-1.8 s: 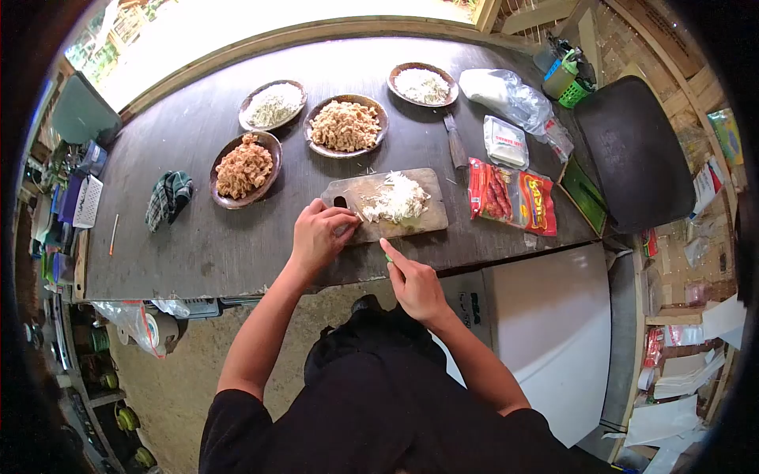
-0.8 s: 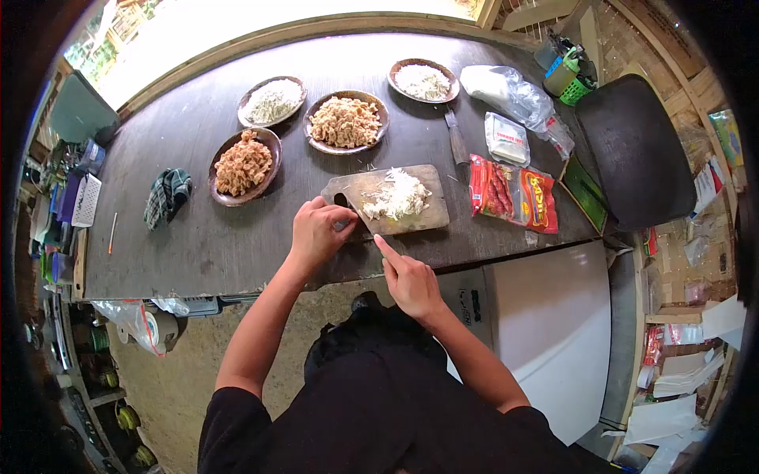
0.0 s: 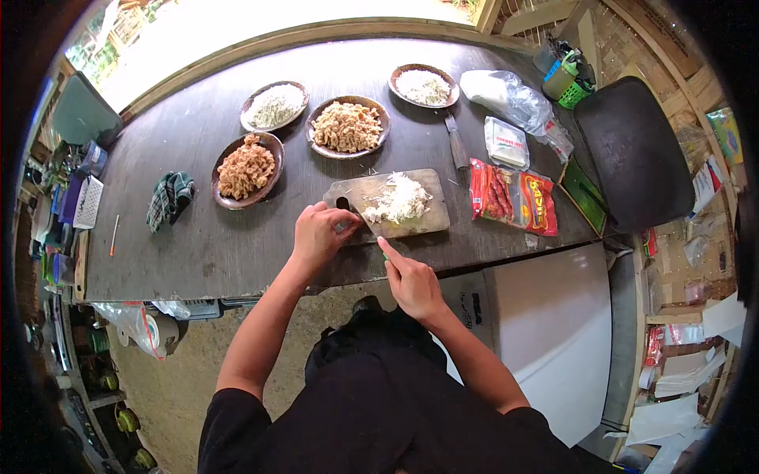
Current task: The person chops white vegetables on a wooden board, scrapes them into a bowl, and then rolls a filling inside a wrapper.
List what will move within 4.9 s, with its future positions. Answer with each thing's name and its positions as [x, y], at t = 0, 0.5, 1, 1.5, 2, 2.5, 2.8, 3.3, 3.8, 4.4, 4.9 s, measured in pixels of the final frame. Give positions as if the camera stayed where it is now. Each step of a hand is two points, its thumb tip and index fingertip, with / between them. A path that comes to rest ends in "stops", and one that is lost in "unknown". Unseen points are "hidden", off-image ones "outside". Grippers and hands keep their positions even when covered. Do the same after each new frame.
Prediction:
green-handled knife: [374, 232] [370, 232] [374, 238] [377, 237] [378, 236] [375, 234] [389, 224] [388, 245] [394, 238] [389, 236] [382, 237]
right hand: [386, 265]/[380, 235] [386, 266]/[379, 237] [387, 271]/[381, 241] [391, 270]/[386, 239] [389, 268]/[384, 239] [388, 266]/[382, 236] [399, 259]/[396, 229] [404, 280]/[397, 252] [408, 269]/[403, 240] [402, 269]/[395, 242] [399, 271]/[391, 243]

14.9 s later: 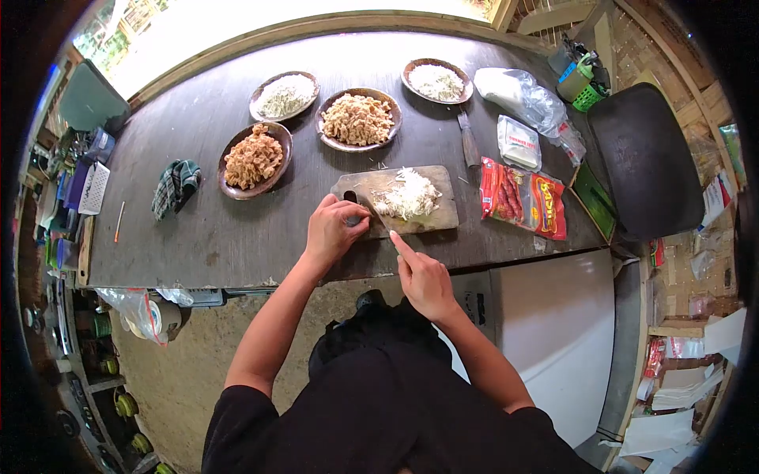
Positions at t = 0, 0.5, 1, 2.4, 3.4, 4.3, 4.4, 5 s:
green-handled knife: [385, 225] [383, 228] [383, 231] [383, 229] [444, 220] [460, 214] [465, 210] [481, 197]
left hand: [365, 220]/[362, 216] [364, 221]/[362, 215] [363, 222]/[360, 216] [364, 220]/[360, 216] [396, 202]/[388, 200] [350, 203]/[326, 183] [347, 203]/[328, 185] [357, 199]/[337, 190]
right hand: [401, 262]/[394, 232] [399, 263]/[392, 234] [397, 267]/[390, 237] [396, 264]/[390, 234] [447, 250]/[448, 221] [468, 247]/[470, 220] [473, 245]/[476, 217] [486, 231]/[490, 205]

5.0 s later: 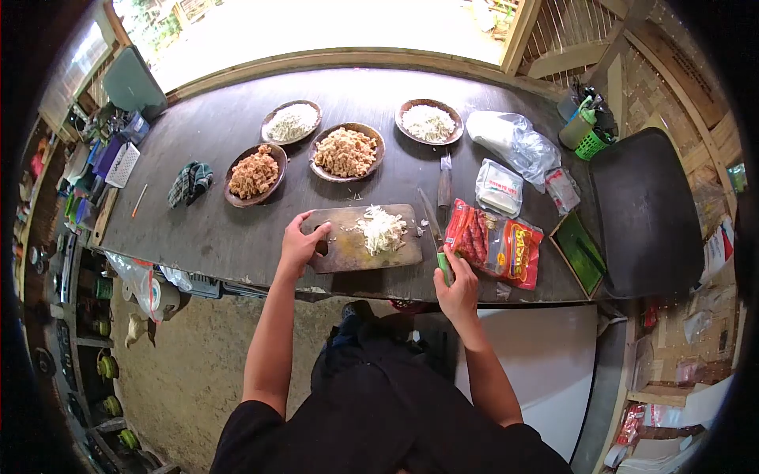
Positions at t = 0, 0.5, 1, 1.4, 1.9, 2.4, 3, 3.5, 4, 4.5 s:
green-handled knife: [438, 236] [439, 192] [388, 121] [393, 112] [416, 118] [424, 126] [434, 126] [437, 124] [445, 129] [398, 102]
wooden cutting board: [362, 237] [358, 186] [376, 113] [381, 107] [375, 101] [373, 102] [371, 102] [371, 101] [373, 100] [388, 101]
pile of chopped white vegetables: [381, 230] [374, 174] [394, 106] [402, 99] [423, 104] [429, 114] hidden hidden hidden hidden
left hand: [326, 223]/[314, 213] [312, 174]/[304, 168] [348, 98]/[332, 97] [356, 90]/[342, 88] [358, 85]/[345, 83] [348, 85]/[336, 83] [347, 85]/[334, 84] [346, 84]/[334, 82] [349, 84]/[337, 83] [366, 82]/[355, 79]
right hand: [438, 270]/[447, 245] [442, 225]/[449, 203] [396, 153]/[393, 132] [396, 140]/[396, 123] [416, 137]/[419, 123] [424, 143]/[427, 133] [436, 140]/[438, 130] [439, 138]/[441, 130] [449, 142]/[450, 133] [401, 122]/[403, 107]

